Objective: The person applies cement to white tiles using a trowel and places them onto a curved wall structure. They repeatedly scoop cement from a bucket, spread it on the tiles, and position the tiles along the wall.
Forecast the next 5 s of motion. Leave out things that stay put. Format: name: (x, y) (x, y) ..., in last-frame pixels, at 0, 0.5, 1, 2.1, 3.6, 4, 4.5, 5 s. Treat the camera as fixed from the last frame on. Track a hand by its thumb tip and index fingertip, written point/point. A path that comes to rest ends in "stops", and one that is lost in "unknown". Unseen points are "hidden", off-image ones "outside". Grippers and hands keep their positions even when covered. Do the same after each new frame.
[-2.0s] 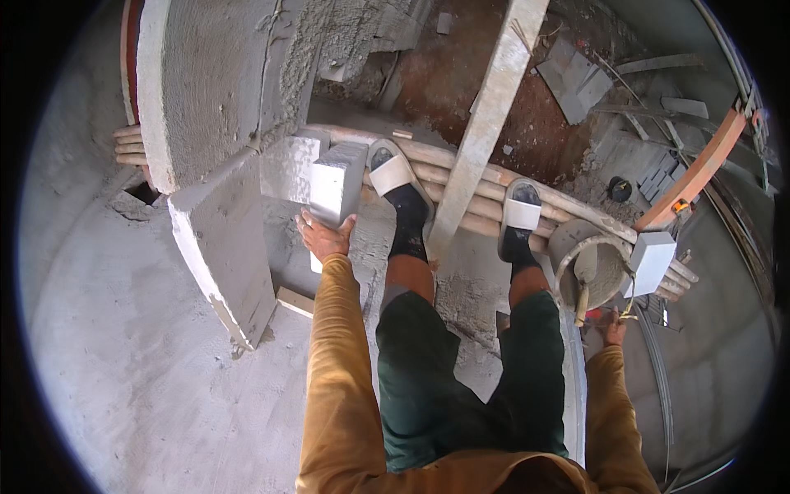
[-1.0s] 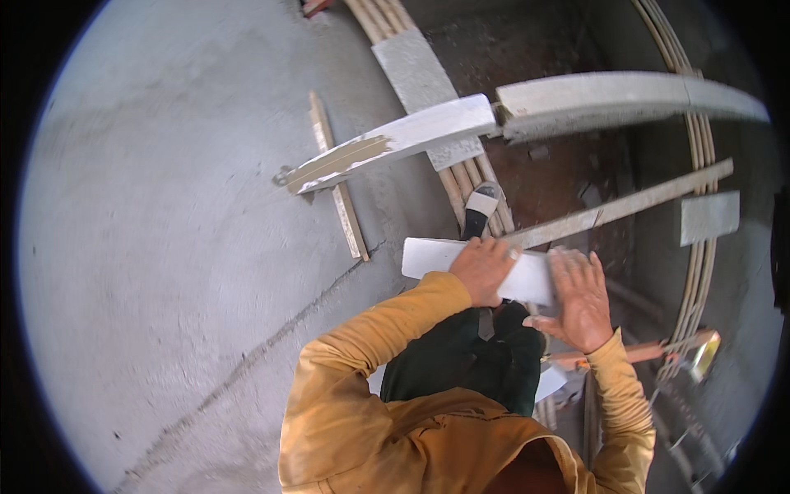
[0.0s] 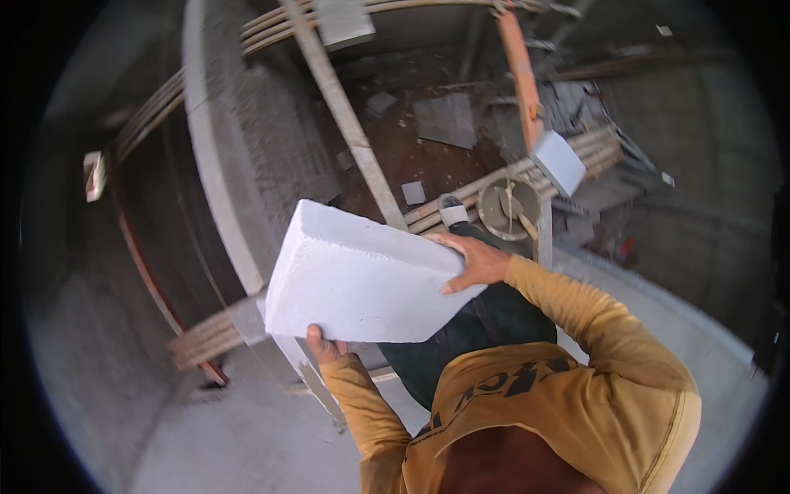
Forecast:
white concrete block: (364, 278) (418, 173) (420, 151) (506, 195) stops
cement bucket: (509, 209) (509, 209) (509, 209) (581, 174) (483, 129) (487, 114) (508, 117) (524, 132)
wooden-handled trowel: (518, 215) (518, 210) (516, 207) (590, 183) (484, 142) (503, 123) (501, 135) (540, 139)
left hand: (309, 327)/(307, 302) (407, 216)/(349, 185) (404, 168)/(376, 152) (486, 170)/(491, 169) (477, 151)/(473, 151) (472, 136)/(469, 134) (490, 133)/(487, 131) (507, 144)/(501, 141)
right hand: (445, 292)/(425, 238) (533, 205)/(533, 207) (526, 209)/(524, 213) (643, 192)/(639, 186) (493, 164)/(503, 160) (508, 149)/(518, 146) (516, 160)/(517, 152) (549, 156)/(550, 156)

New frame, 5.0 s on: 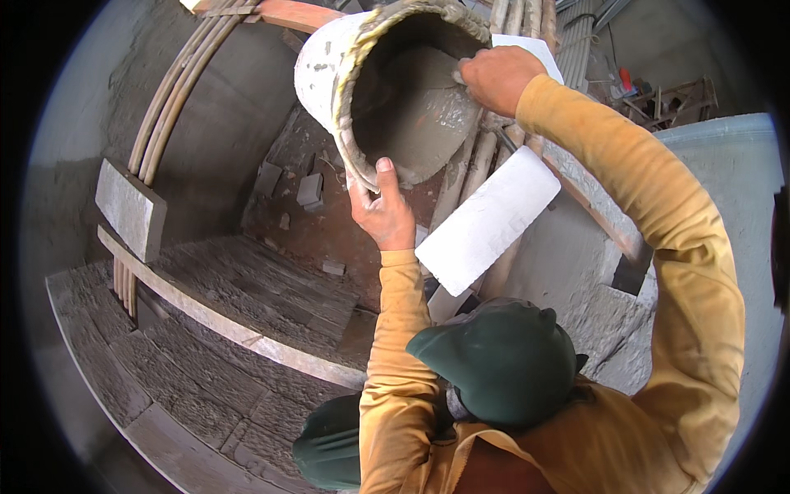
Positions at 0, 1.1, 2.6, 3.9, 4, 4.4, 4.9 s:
cement bucket: (401, 93) (400, 109) (419, 108) (422, 101) (427, 104) stops
wooden-handled trowel: (444, 72) (538, 150) (602, 130) (542, 143) (550, 164) (547, 196) (578, 115)
left hand: (379, 160)/(372, 161) (366, 171)/(366, 167) (372, 165)/(372, 160) (380, 160)/(378, 154) stops
right hand: (480, 82)/(483, 80) (628, 168)/(607, 133) (654, 168)/(651, 137) (636, 175)/(613, 139) (642, 192)/(623, 158) (621, 190)/(609, 166) (627, 165)/(625, 137)

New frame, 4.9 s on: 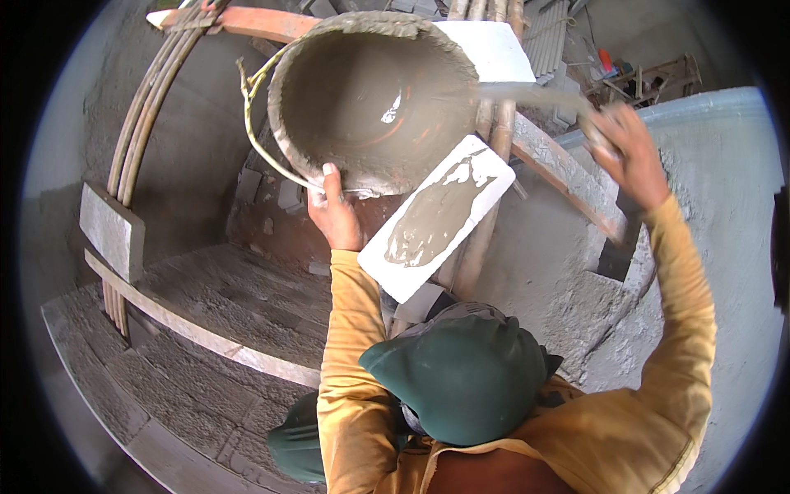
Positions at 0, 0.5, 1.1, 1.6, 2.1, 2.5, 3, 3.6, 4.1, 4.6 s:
white concrete block: (436, 219) (436, 219) (436, 219) (437, 221) (404, 158) (53, 327) hidden outside outside outside
cement bucket: (374, 103) (359, 103) (428, 26) (504, 25) (492, 15) hidden hidden hidden hidden hidden
wooden-handled trowel: (543, 99) (554, 46) (554, 46) (554, 46) (554, 46) hidden hidden hidden hidden hidden
left hand: (329, 168)/(330, 164) (319, 176)/(321, 174) (320, 192)/(366, 206) (432, 295)/(388, 238) (398, 232)/(321, 194) unknown
right hand: (595, 149)/(591, 118) (521, 51)/(511, 49) (530, 48)/(523, 50) (562, 46)/(557, 56) (474, 111)/(445, 102) (139, 187)/(149, 130) unknown

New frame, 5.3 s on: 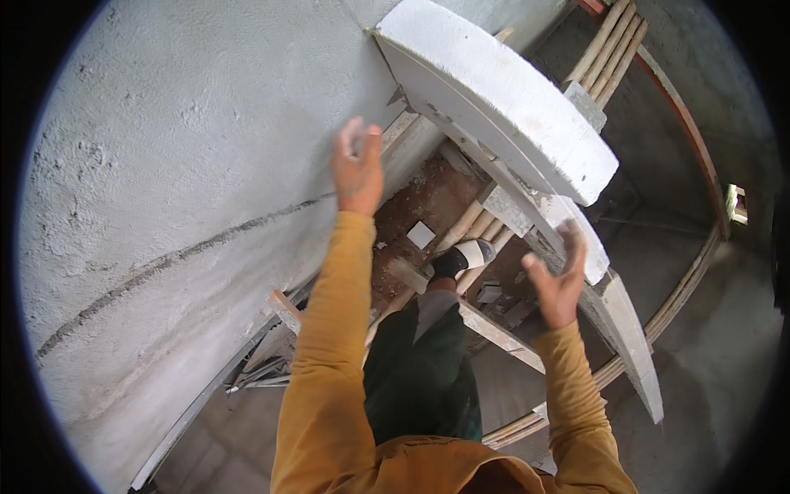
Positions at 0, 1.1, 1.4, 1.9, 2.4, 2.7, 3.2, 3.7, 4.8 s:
white concrete block: (494, 105) (505, 105) (504, 101) (501, 99) (498, 104) (499, 102) (500, 105) (499, 99) (499, 128)
left hand: (377, 124)/(356, 119) (188, 175)/(141, 192) (189, 164)/(143, 183) (204, 166)/(152, 183) (196, 161)/(149, 178) (181, 156)/(132, 172) (175, 155)/(128, 166) (186, 164)/(140, 180) (175, 147)/(126, 164)
right hand: (521, 258)/(569, 216) (535, 174)/(570, 156) (533, 177)/(574, 149) (531, 179)/(577, 144) (525, 183)/(577, 143) (524, 179)/(579, 141) (519, 180)/(578, 142) (517, 177)/(577, 140) (514, 268)/(540, 238)

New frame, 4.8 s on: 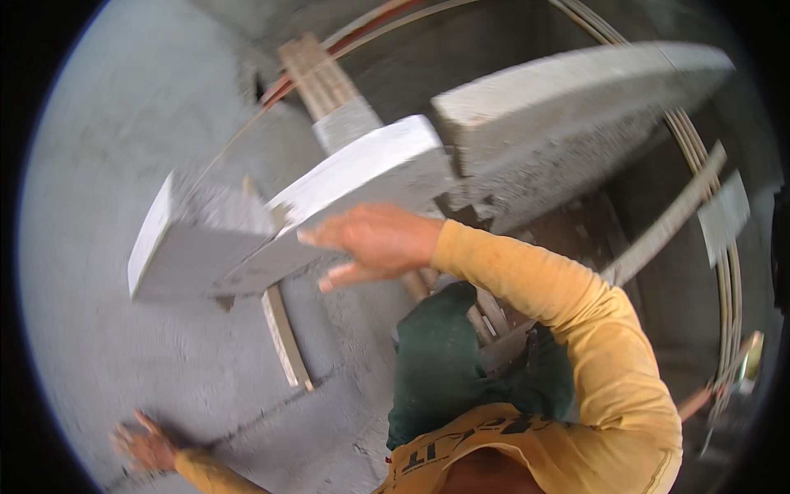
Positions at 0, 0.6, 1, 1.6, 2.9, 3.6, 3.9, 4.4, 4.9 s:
white concrete block: (197, 241) (197, 241) (197, 241) (197, 241) (195, 261) stops
metal hatchet: hidden hidden (551, 479) hidden (385, 222) (313, 275) (310, 273) (360, 292) (613, 368)
left hand: (131, 415)/(113, 428) (503, 237)/(503, 206) (540, 251)/(552, 223) (538, 274)/(536, 255) (212, 287)/(185, 219) (210, 297)/(182, 221) (210, 298)/(182, 223) (217, 294)/(187, 220) (211, 263)/(187, 239)
right hand: (333, 278)/(316, 227) (678, 426)/(685, 418) (538, 475)/(535, 478) (511, 479)/(514, 483) (360, 278)/(342, 300) (310, 313)/(319, 341) (306, 315)/(317, 344) (366, 327)/(381, 359) (624, 407)/(628, 425)

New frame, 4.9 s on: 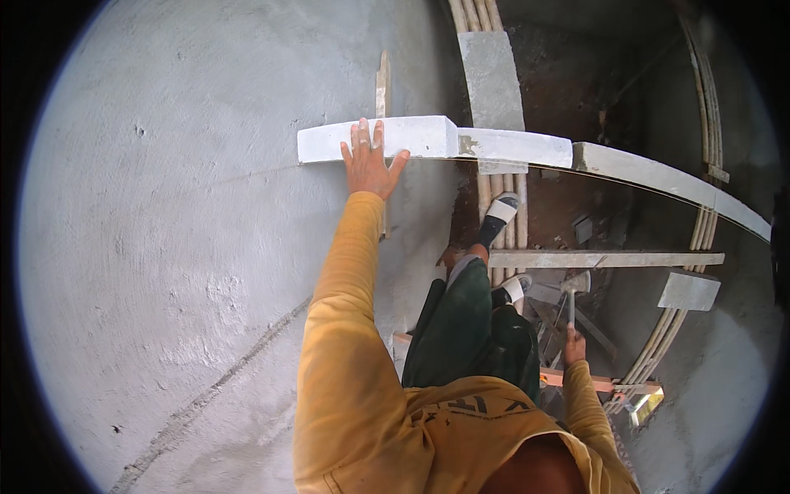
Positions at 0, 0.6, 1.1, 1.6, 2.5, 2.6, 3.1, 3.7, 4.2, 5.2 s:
metal hatchet: (573, 303) (575, 355) (554, 387) (542, 408) (510, 403) (510, 403) (518, 397) (507, 402) (488, 362) (500, 370)
left hand: (405, 154)/(376, 123) (403, 202)/(381, 182) (436, 271)/(419, 254) (437, 276)/(422, 257) (488, 206)/(476, 187) (487, 203)/(474, 185) (498, 242)/(485, 221) (473, 339)/(466, 326) (579, 267)/(575, 259) (575, 296)/(577, 288)
right hand: (569, 326)/(565, 339) (553, 372)/(558, 374) (531, 394)/(531, 398) (520, 409)/(517, 413) (479, 401)/(473, 404) (479, 401)/(473, 404) (487, 398)/(481, 402) (486, 395)/(476, 398) (478, 349)/(467, 349) (501, 410)/(496, 413)

